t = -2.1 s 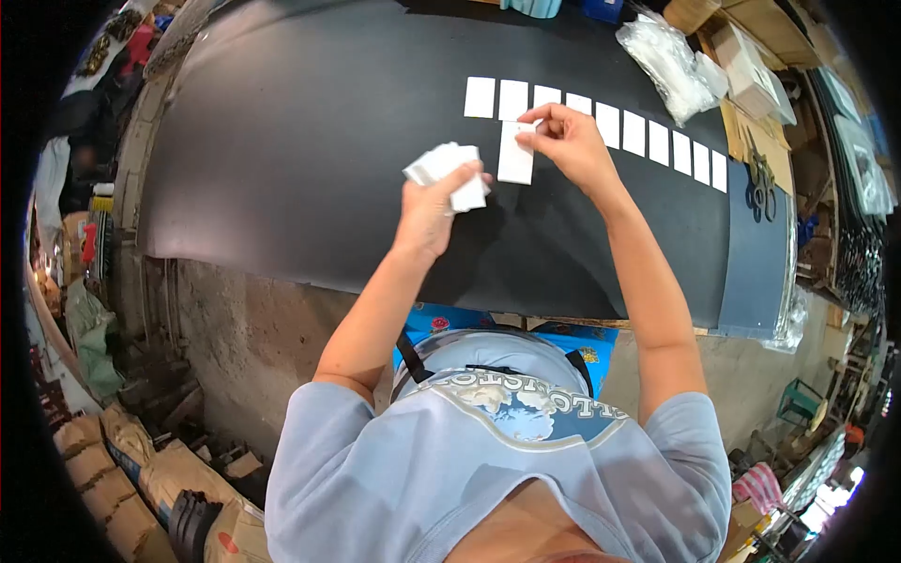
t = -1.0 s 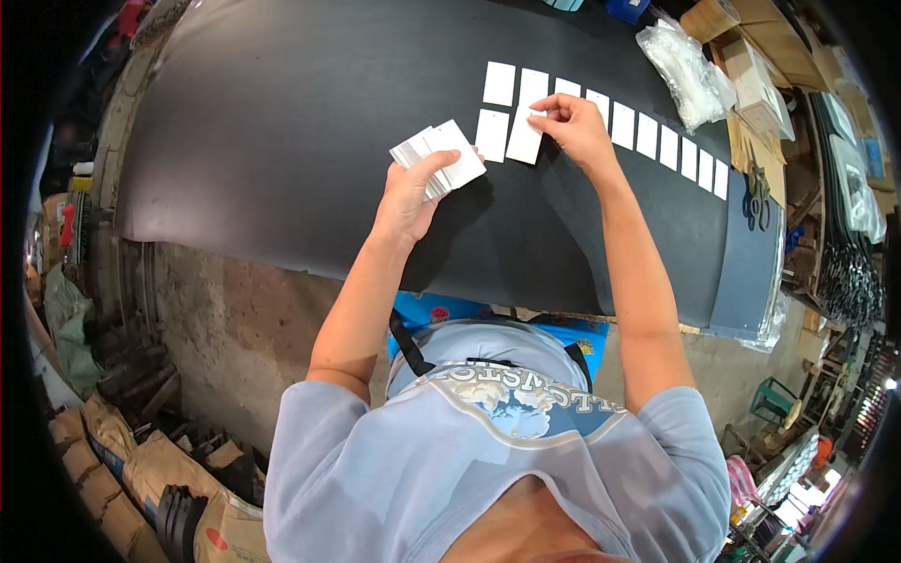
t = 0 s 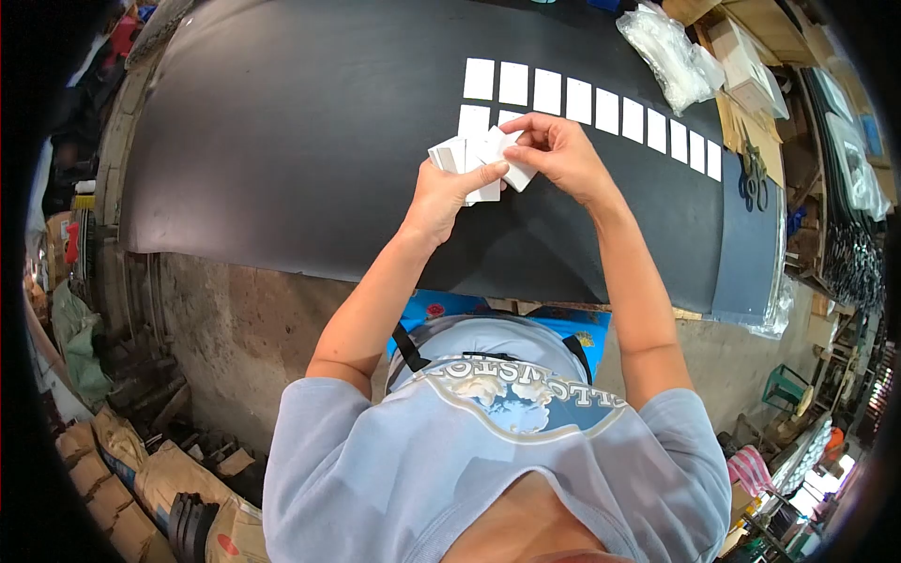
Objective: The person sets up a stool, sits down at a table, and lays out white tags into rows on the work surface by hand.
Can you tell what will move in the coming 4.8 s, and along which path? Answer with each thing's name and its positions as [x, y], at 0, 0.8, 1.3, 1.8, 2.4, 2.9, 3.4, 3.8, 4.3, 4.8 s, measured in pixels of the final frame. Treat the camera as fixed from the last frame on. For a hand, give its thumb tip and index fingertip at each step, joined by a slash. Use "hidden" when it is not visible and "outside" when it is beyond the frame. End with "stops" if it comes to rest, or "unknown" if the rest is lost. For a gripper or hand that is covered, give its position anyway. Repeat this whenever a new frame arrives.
stack of white tags: [466, 166] [494, 164] [515, 165] [527, 165] [478, 154] [491, 162] [527, 170] [537, 172] [543, 177] [554, 181]
white tag: [512, 158] [552, 143] [558, 142] [558, 142] [547, 141] stops
white tag: hidden hidden [600, 151] [588, 154] [586, 142] stops
left hand: [501, 169]/[492, 149] [519, 173]/[509, 144] [537, 169]/[535, 149] [552, 177]/[539, 150] [505, 152]/[490, 133] [517, 163]/[503, 142] [555, 180]/[541, 153] [571, 183]/[558, 160] [570, 186]/[561, 162] [581, 191]/[567, 164]
right hand: [510, 153]/[502, 136] [560, 124]/[571, 111] [598, 146]/[603, 131] [589, 151]/[594, 130] [564, 165]/[556, 142] [586, 176]/[587, 147] [584, 173]/[587, 147] [606, 172]/[608, 169] [620, 160]/[632, 140] [615, 160]/[626, 141]

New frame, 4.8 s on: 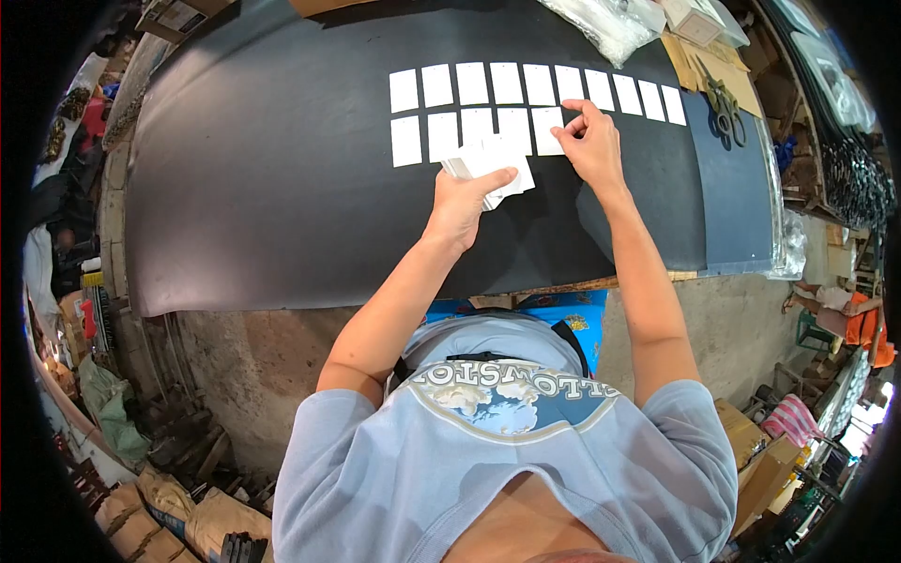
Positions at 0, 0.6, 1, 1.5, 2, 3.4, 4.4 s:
stack of white tags: [487, 170] [506, 167] [509, 170] [521, 164] [522, 156] [568, 166] [583, 174]
white tag: hidden [553, 163] [582, 130] stops
white tag: hidden hidden hidden hidden [563, 154] [612, 136] [612, 136]
left hand: [514, 172]/[499, 149] [542, 172]/[528, 152] [533, 167]/[534, 153] [547, 165]/[535, 145] [560, 160]/[545, 138] [591, 166]/[587, 152] [610, 169]/[601, 153]
right hand: [556, 131]/[564, 109] [557, 155]/[559, 156] [587, 130]/[598, 115] [585, 133]/[598, 118] [579, 132]/[579, 132] [650, 126]/[653, 127] [676, 133]/[677, 134]

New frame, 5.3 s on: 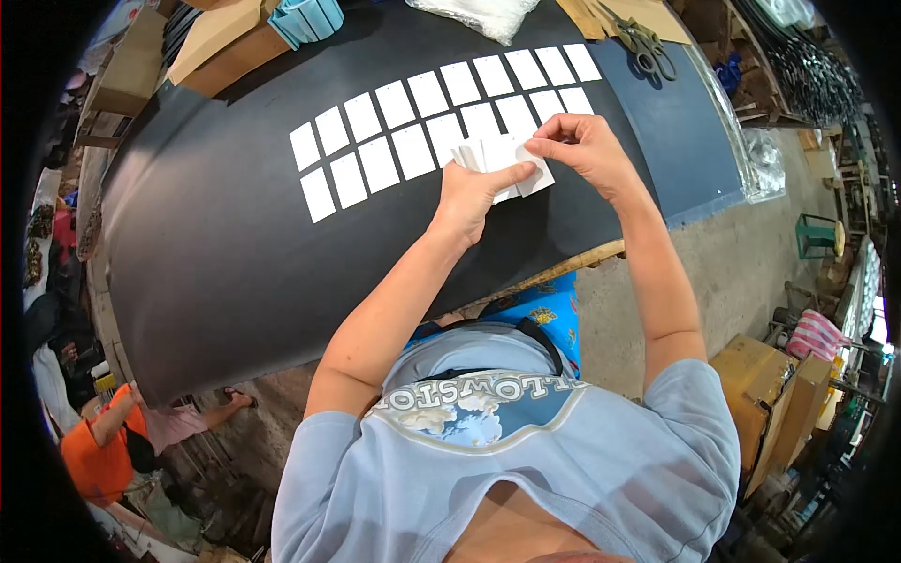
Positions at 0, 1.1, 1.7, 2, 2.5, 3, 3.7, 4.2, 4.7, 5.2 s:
stack of white tags: [489, 166] [414, 215] [268, 295] [271, 295] [290, 284] [299, 277] [329, 259] [357, 252] [364, 249] [385, 243]
white tag: [532, 166] [603, 107] stops
white tag: hidden hidden hidden hidden [324, 253] [363, 234] [364, 226] stops
white tag: hidden hidden hidden hidden hidden hidden hidden [387, 237] [437, 202] [430, 192]
left hand: [531, 168]/[515, 145] [439, 218]/[425, 193] [270, 285]/[273, 267] [281, 286]/[278, 268] [307, 271]/[301, 257] [315, 271]/[308, 253] [340, 255]/[339, 232] [389, 247]/[370, 222] [389, 245]/[380, 221] [419, 236]/[406, 213]
right hand: [533, 147]/[535, 146] [600, 83]/[611, 77] [331, 236]/[327, 221] [333, 237]/[329, 221] [322, 241]/[314, 218] [366, 222]/[362, 206] [394, 206]/[391, 188] [387, 213]/[383, 198] [434, 185]/[434, 170] [430, 201]/[426, 181]

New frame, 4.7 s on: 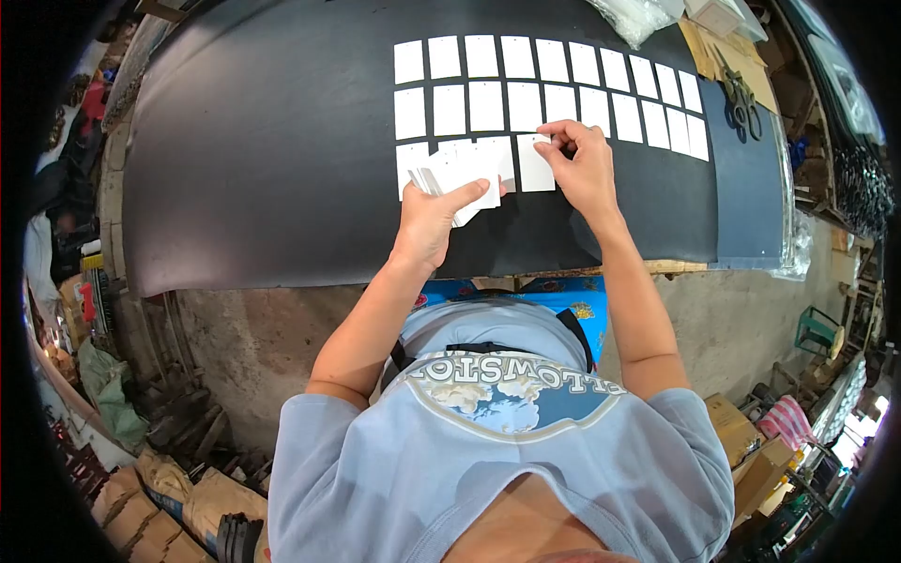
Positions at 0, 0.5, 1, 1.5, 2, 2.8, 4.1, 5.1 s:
stack of white tags: [456, 182] [483, 183] [502, 183] [532, 188] [550, 182] [572, 181] [609, 176] [626, 180]
white tag: hidden [534, 172] [571, 167] stops
left hand: [489, 186]/[481, 160] [525, 187]/[512, 161] [533, 189]/[532, 165] [565, 193]/[558, 172] [575, 191]/[566, 173] [596, 191]/[589, 174] [635, 192]/[621, 168] [649, 196]/[637, 177]
right hand: [540, 146]/[544, 132] [544, 159]/[544, 138] [581, 152]/[584, 137] [608, 157]/[609, 139] [610, 158]/[616, 142] [646, 160]/[650, 148] [664, 169]/[670, 153] [687, 170]/[693, 159]

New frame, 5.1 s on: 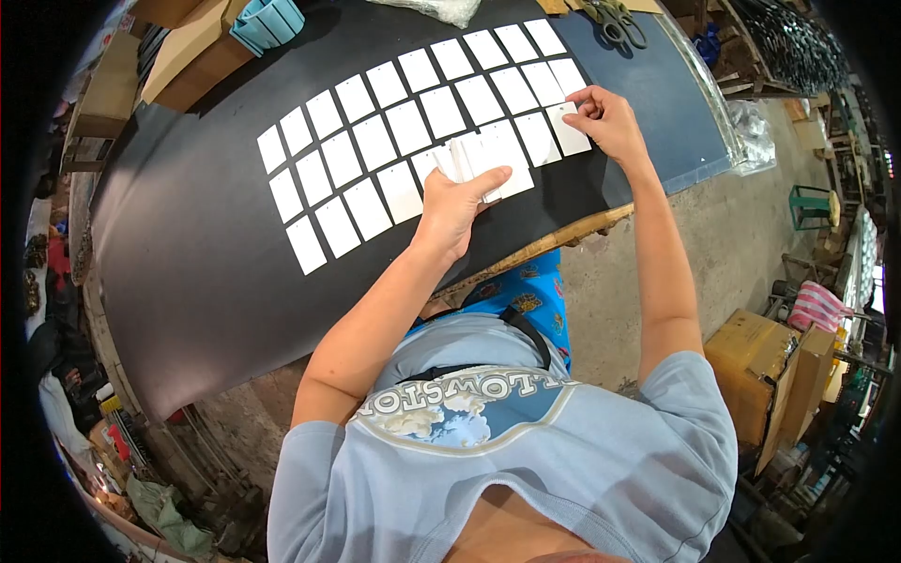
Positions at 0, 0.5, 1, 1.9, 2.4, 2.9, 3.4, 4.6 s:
stack of white tags: [481, 166] [512, 148] [506, 168] [535, 181] [528, 187] [529, 192] [483, 200] [451, 222]
white tag: hidden [560, 137] [598, 125] stops
left hand: [511, 171]/[497, 155] [549, 149]/[539, 138] [532, 175]/[522, 158] [563, 189]/[545, 169] [563, 194]/[553, 177] [555, 202]/[541, 178] [508, 198]/[507, 183] [475, 225]/[461, 204]
right hand: [566, 118]/[569, 102] [571, 125]/[567, 108] [603, 118]/[602, 100] [624, 164]/[625, 148] [603, 173]/[605, 157] [594, 165]/[599, 150] [566, 182]/[562, 168] [528, 184]/[526, 170]

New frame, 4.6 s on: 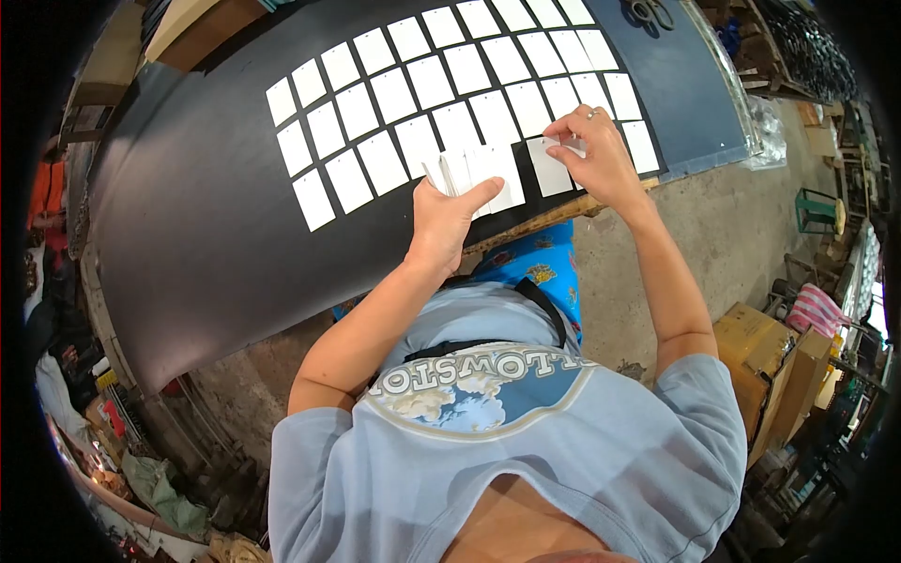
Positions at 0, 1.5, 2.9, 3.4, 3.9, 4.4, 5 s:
stack of white tags: [473, 179] [388, 201] [357, 254] [313, 268] [331, 272] [288, 276] [301, 283]
white tag: hidden hidden hidden hidden [359, 260] [366, 243] [356, 260]
left hand: [500, 183]/[484, 161] [410, 193]/[413, 177] [390, 245]/[377, 227] [325, 262]/[326, 233] [366, 272]/[357, 255] [301, 272]/[299, 250] [325, 277]/[317, 261]
right hand: [554, 147]/[554, 133] [484, 180]/[472, 163] [397, 222]/[391, 205] [400, 207]/[394, 200] [353, 248]/[334, 237] [362, 222]/[359, 217] [326, 257]/[317, 241]

